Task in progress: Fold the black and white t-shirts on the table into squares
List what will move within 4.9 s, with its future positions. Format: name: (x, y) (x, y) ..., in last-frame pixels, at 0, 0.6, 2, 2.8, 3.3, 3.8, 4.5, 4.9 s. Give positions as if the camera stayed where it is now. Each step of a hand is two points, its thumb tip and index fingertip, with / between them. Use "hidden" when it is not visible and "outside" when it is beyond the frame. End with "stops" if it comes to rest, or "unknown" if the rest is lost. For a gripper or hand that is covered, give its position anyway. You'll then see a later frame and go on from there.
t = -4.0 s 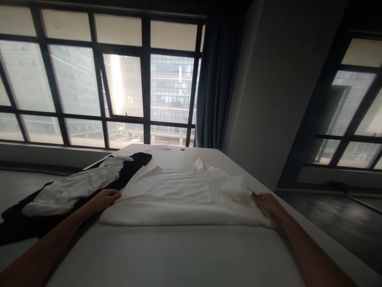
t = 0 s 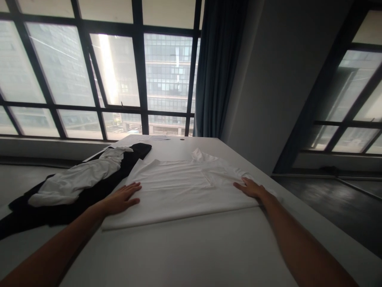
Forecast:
white t-shirt: (186, 191) (178, 207) (180, 204) (180, 205) (177, 201) (177, 199) (179, 192) (177, 200)
left hand: (139, 200)/(141, 189) (130, 209)/(134, 197) (138, 199)/(140, 189) (136, 197)/(134, 185) (136, 191)/(136, 185) (133, 197)/(135, 189) (142, 158)/(144, 158) (126, 182)/(130, 181)
right hand: (233, 183)/(239, 179) (238, 186)/(247, 191) (231, 180)/(233, 174) (230, 181)/(235, 182) (213, 164)/(214, 160) (207, 165)/(209, 161) (221, 149)/(220, 149) (230, 191)/(223, 180)

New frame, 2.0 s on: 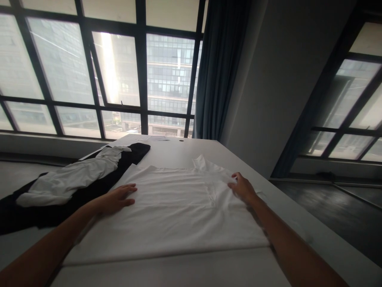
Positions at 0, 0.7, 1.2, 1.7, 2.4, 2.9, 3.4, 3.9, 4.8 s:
white t-shirt: (178, 207) (178, 208) (175, 204) (175, 201) (177, 194) (175, 203) (179, 205) stops
left hand: (134, 201)/(137, 190) (132, 199)/(131, 186) (133, 192)/(133, 187) (129, 199)/(131, 190) (140, 158)/(142, 158) (123, 182)/(127, 181) (119, 183)/(119, 184) unknown
right hand: (230, 183)/(232, 177) (229, 184)/(234, 185) (213, 166)/(213, 162) (207, 167)/(208, 163) (221, 151)/(220, 151) (229, 195)/(222, 183) (246, 205)/(250, 201) (240, 193)/(246, 198) (237, 186)/(238, 185)

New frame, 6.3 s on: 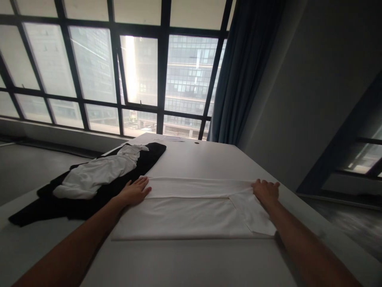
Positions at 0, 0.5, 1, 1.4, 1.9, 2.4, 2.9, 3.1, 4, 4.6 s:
white t-shirt: (197, 207) (196, 207) (173, 196) (186, 194) (206, 200) (209, 202) (213, 216) (208, 198) (206, 192) (207, 193)
left hand: (150, 187)/(149, 179) (149, 195)/(161, 189) (146, 198)/(152, 196) (162, 212)/(173, 203) (190, 224)/(194, 224) (176, 217)/(180, 218) (180, 226)/(181, 226) (185, 197)/(184, 196) (183, 206)/(184, 193) (187, 218)/(192, 209)
right hand: (254, 183)/(258, 184) (230, 198)/(242, 195) (199, 169)/(203, 166) (199, 171)/(201, 167) (228, 199)/(225, 195) (245, 234)/(228, 213) unknown

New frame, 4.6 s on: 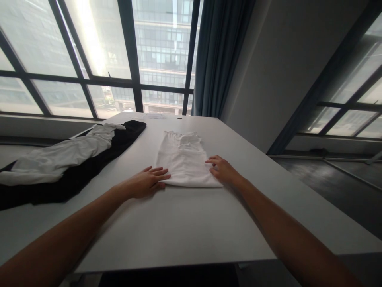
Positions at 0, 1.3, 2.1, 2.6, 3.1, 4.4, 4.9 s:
white t-shirt: (186, 161) (181, 170) (181, 175) (181, 200) (181, 200) (182, 212) (182, 208)
left hand: (166, 184)/(172, 177) (159, 167)/(160, 162) (159, 171)/(157, 171) (162, 184)/(161, 180) (164, 174)/(164, 177) (160, 171)/(157, 174) (160, 160)/(160, 154)
right hand: (211, 169)/(204, 163) (199, 169)/(199, 162) (202, 172)/(201, 173) (197, 181)/(197, 176) (194, 175)/(197, 175) (195, 173)/(201, 175) (198, 165)/(198, 161)

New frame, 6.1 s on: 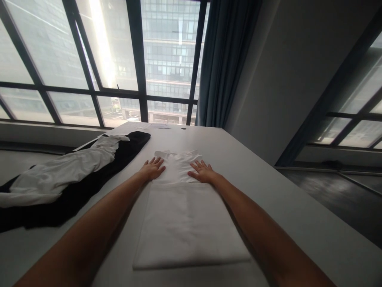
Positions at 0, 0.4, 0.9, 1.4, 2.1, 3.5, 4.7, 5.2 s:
white t-shirt: (184, 206) (184, 205) (184, 214) (184, 226) (180, 192) (223, 170) (290, 191) (290, 190)
white t-shirt: (69, 171) (69, 171) (69, 171) (69, 171) (69, 171) (69, 171) (69, 167) (189, 205)
left hand: (165, 167)/(164, 160) (156, 175)/(163, 173) (147, 211)/(155, 205) (151, 211)/(156, 210) (154, 188)/(155, 177) (150, 186)/(149, 178) (95, 165)/(92, 171) (168, 211)/(173, 199)
right hand: (187, 173)/(190, 164) (206, 171)/(203, 168) (219, 203)/(207, 194) (218, 207)/(213, 204) (209, 187)/(205, 178) (216, 178)/(221, 171) (241, 175)/(247, 174) (218, 183)/(214, 168)

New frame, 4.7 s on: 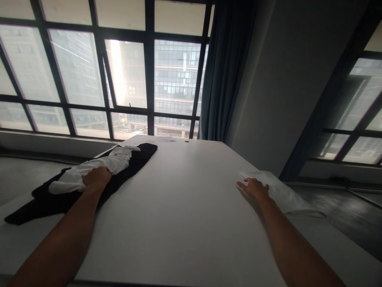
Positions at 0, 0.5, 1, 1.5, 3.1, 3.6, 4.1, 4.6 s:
white t-shirt: (97, 169) (193, 199) (195, 205) (185, 185) (190, 189) (186, 203) (187, 205) (186, 210)
left hand: (116, 169)/(112, 174) (176, 205)/(179, 197) (173, 197)/(175, 198) (151, 167)/(145, 173) (148, 171)/(150, 173) (158, 180)/(156, 185) (148, 187)/(147, 183) (148, 194)/(149, 191)
right hand: (238, 182)/(244, 182) (218, 188)/(214, 175) (209, 189)/(203, 186) (233, 179)/(228, 180) (216, 192)/(216, 185) (227, 204)/(221, 186) (222, 187)/(222, 183) (227, 196)/(229, 196)

